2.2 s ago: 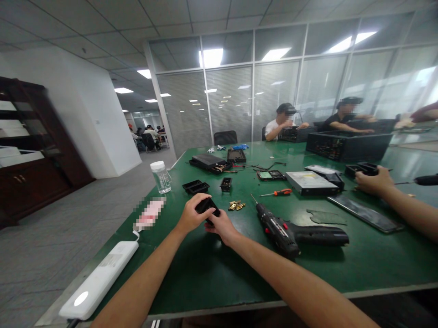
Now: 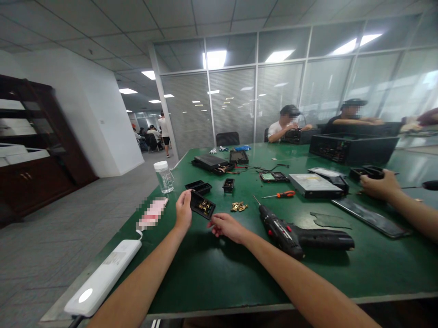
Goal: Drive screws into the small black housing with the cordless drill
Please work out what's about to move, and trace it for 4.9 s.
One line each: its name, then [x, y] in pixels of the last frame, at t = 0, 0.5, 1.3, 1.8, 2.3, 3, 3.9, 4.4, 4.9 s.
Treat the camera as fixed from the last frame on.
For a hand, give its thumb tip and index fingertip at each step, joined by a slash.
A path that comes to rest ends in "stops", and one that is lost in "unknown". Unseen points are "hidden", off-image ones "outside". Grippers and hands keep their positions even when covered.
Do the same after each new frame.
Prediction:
small black plastic housing: [203, 206] [200, 204] [204, 206] [213, 206] [213, 219] [214, 219] [214, 220] [209, 217] [208, 217]
left hand: [188, 193]/[193, 191] [185, 193]/[190, 191] [189, 196]/[194, 195] [203, 202]/[205, 200] [213, 218]/[213, 208] [215, 216]/[216, 205] [215, 218]/[216, 207] [202, 201]/[211, 206] [200, 200]/[212, 208]
right hand: [209, 220]/[209, 223] [212, 218]/[213, 225] [240, 204]/[240, 208] [220, 204]/[218, 199] [220, 206]/[219, 204] [220, 208]/[218, 207] [219, 207]/[217, 205] [220, 205]/[216, 200] [243, 167]/[254, 172]

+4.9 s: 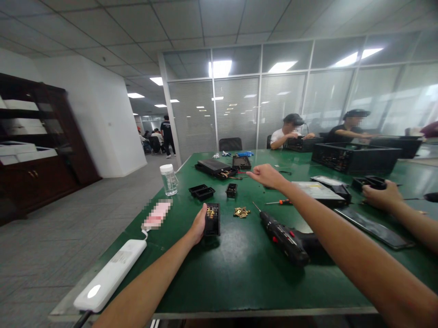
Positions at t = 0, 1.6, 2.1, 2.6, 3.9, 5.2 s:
small black plastic housing: [212, 220] [211, 220] [210, 220] [205, 217] [199, 214] [201, 214]
black and red cordless drill: [295, 241] [290, 239] [290, 236] [274, 192] [258, 219] [258, 218]
left hand: [205, 204]/[217, 212] [206, 205]/[214, 212] [204, 204]/[214, 211] [199, 203]/[207, 209] [192, 201]/[201, 204] [192, 201]/[202, 203]
right hand: [248, 173]/[258, 179] [298, 248]/[284, 231] [293, 246]/[284, 229] [267, 195]/[258, 188] [256, 225]/[245, 227] [255, 228]/[248, 228]

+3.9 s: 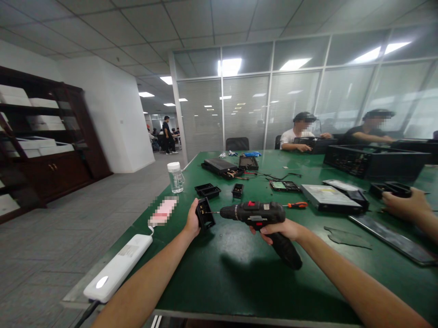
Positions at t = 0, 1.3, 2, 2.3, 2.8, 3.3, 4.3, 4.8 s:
right hand: [264, 228]/[252, 230] [263, 231]/[255, 230] [264, 231]/[256, 231] [263, 231]/[256, 231] [262, 233]/[255, 231] [257, 235]/[250, 233] stops

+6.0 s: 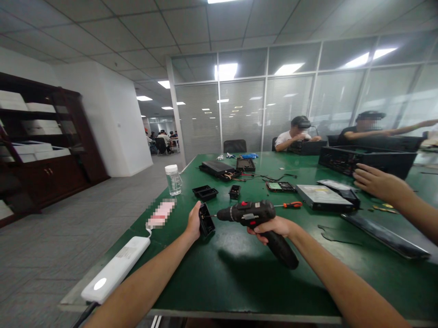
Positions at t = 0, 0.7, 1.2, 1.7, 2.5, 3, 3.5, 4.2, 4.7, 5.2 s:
black and red cordless drill: [260, 221] [255, 221] [250, 218] [255, 220] [257, 222] [254, 219] stops
right hand: [256, 232]/[252, 232] [252, 233]/[239, 225] [246, 226]/[235, 221] [251, 232]/[241, 226] [254, 234]/[244, 227] [249, 229]/[243, 227] [251, 231]/[243, 228] [249, 228]/[242, 222] [247, 230]/[242, 228] [246, 230]/[244, 231]

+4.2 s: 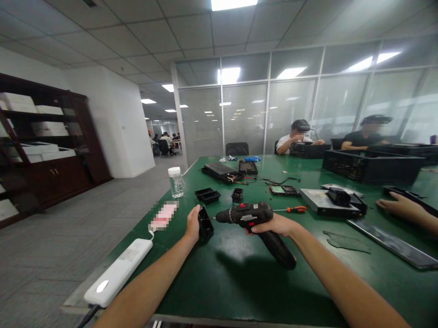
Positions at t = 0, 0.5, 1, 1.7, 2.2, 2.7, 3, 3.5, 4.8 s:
right hand: [254, 233]/[246, 226] [251, 235]/[246, 233] [250, 235]/[249, 236] stops

